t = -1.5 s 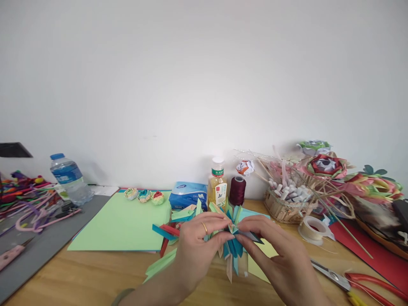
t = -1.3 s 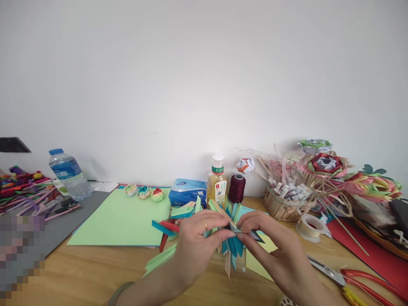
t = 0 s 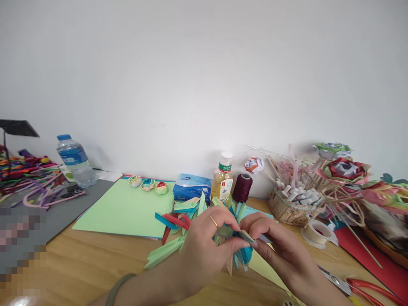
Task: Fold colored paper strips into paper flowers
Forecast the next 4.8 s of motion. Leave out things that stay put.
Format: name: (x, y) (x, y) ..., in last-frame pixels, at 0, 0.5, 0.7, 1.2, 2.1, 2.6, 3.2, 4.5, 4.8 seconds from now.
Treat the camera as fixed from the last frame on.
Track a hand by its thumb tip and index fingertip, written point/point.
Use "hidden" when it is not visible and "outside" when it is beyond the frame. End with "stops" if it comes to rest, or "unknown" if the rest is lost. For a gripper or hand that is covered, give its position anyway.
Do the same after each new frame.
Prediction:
blue and green folded paper flower: (243, 241) (243, 241) (243, 242) (244, 243) (239, 244) (241, 248) (242, 254) (239, 248) (238, 246)
left hand: (251, 238)/(239, 234) (252, 239)/(243, 237) (252, 238)/(243, 238) (249, 240)/(239, 240) (240, 238)/(231, 233) (246, 243)/(237, 235) (242, 247)/(238, 238) (235, 237)/(231, 233) (232, 236)/(232, 237)
right hand: (251, 238)/(251, 246) (252, 238)/(252, 247) (251, 238)/(252, 249) (246, 236)/(245, 243) (238, 232)/(239, 235) (238, 232)/(242, 237) (236, 241)/(245, 244) (240, 236)/(243, 242) (240, 236)/(243, 244)

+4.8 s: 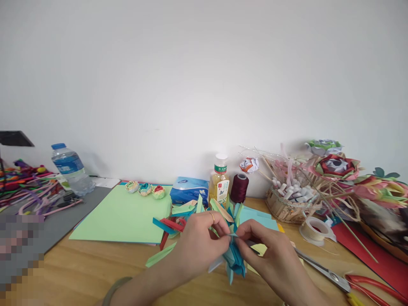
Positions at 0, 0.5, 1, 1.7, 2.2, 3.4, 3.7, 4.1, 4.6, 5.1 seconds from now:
blue and green folded paper flower: (234, 248) (235, 241) (236, 226) (235, 223) (235, 222) (243, 239) (237, 240) (236, 237) stops
left hand: (227, 237)/(227, 239) (229, 228)/(233, 224) (227, 221)/(233, 226) (223, 219)/(225, 223) (221, 213)/(219, 220) (234, 224)/(231, 224) (239, 235)/(235, 226) (234, 233)/(231, 227) (233, 235)/(229, 232) (233, 234)/(236, 230)
right hand: (236, 237)/(239, 245) (245, 235)/(237, 239) (245, 223)/(247, 232) (237, 223)/(248, 239) (240, 224)/(251, 241) (248, 218)/(245, 216) (245, 227)/(243, 230) (244, 232)/(237, 225) (244, 237)/(236, 225) (251, 238)/(241, 232)

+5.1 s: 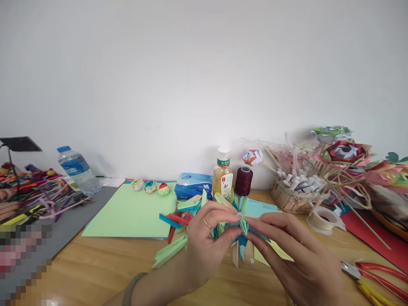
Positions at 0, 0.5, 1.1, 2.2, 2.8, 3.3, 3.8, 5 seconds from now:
blue and green folded paper flower: (242, 226) (244, 227) (245, 227) (247, 257) (243, 244) (247, 246) (245, 244) (249, 257)
left hand: (239, 226)/(241, 222) (239, 230)/(242, 227) (239, 231)/(242, 235) (249, 254)/(238, 243) (246, 237)/(235, 229) (250, 239)/(239, 232) (250, 237)/(238, 228) (250, 251)/(246, 241)
right hand: (257, 229)/(246, 223) (260, 232)/(251, 230) (264, 231)/(255, 236) (248, 242)/(252, 245) (246, 236)/(245, 233) (249, 236)/(248, 236) (248, 232)/(249, 236) (250, 246)/(252, 248)

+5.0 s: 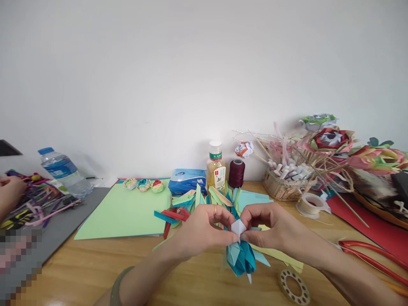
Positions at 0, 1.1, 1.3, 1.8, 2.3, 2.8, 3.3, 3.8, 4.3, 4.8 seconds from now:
blue and green folded paper flower: (240, 246) (239, 240) (236, 237) (235, 234) (236, 228) (231, 210) (233, 210) (233, 211) (233, 211) (234, 215)
left hand: (241, 240)/(237, 230) (241, 230)/(232, 224) (238, 227)/(229, 223) (232, 223)/(229, 222) (229, 217)/(232, 206) (221, 210)/(226, 216) (226, 221)/(231, 227) (223, 217)/(221, 220) (221, 207)/(215, 211) (227, 208)/(228, 210)
right hand: (241, 235)/(243, 237) (237, 222)/(241, 229) (239, 220)/(242, 229) (244, 217)/(242, 227) (247, 218)/(239, 227) (241, 211)/(241, 208) (237, 210)/(247, 221) (241, 207)/(252, 220) (240, 210)/(251, 224) (239, 215)/(243, 227)

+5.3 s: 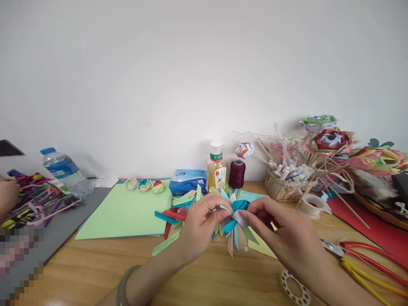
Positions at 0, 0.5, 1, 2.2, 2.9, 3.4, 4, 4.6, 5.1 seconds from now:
blue and green folded paper flower: (236, 217) (242, 224) (233, 223) (236, 221) (238, 223) (235, 224) (225, 221) (233, 224) (237, 228)
left hand: (228, 207)/(232, 214) (230, 218)/(237, 226) (231, 216)/(232, 207) (231, 232)/(243, 223) (228, 237)/(238, 236) (226, 229)/(229, 217) (217, 206)/(219, 201) (219, 203)/(223, 213) (228, 220)/(229, 220)
right hand: (241, 212)/(245, 220) (247, 211)/(237, 202) (236, 218)/(231, 207) (254, 231)/(240, 228) (257, 239)/(241, 236) (253, 230)/(245, 226) (241, 221)/(237, 214) (243, 211)/(231, 203) (244, 213)/(231, 198)

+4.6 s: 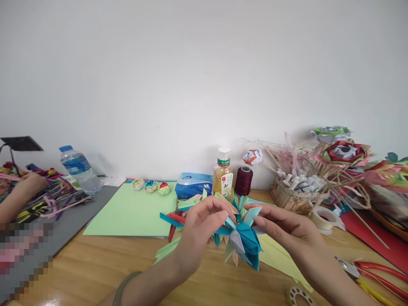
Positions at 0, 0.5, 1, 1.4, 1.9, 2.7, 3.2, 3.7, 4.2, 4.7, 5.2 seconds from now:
blue and green folded paper flower: (242, 232) (246, 236) (244, 236) (243, 222) (247, 231) (252, 238) (255, 240) (251, 262) (247, 255) (246, 254) (243, 250)
left hand: (228, 210)/(232, 219) (238, 227)/(239, 227) (231, 204)/(231, 213) (234, 207)/(234, 205) (244, 234)/(247, 223) (246, 239)/(251, 236) (247, 243)/(252, 244) (246, 253)/(240, 245) (246, 246)/(241, 237) (244, 245)/(242, 235) (237, 240)/(234, 231)
right hand: (252, 219)/(240, 211) (254, 221)/(240, 205) (251, 217)/(243, 211) (261, 213)/(257, 209) (252, 234)/(245, 222) (263, 241)/(256, 243) (268, 241)/(267, 257) (249, 246)/(256, 250) (246, 240)/(253, 242) (243, 240)/(251, 238) (244, 235)/(250, 241)

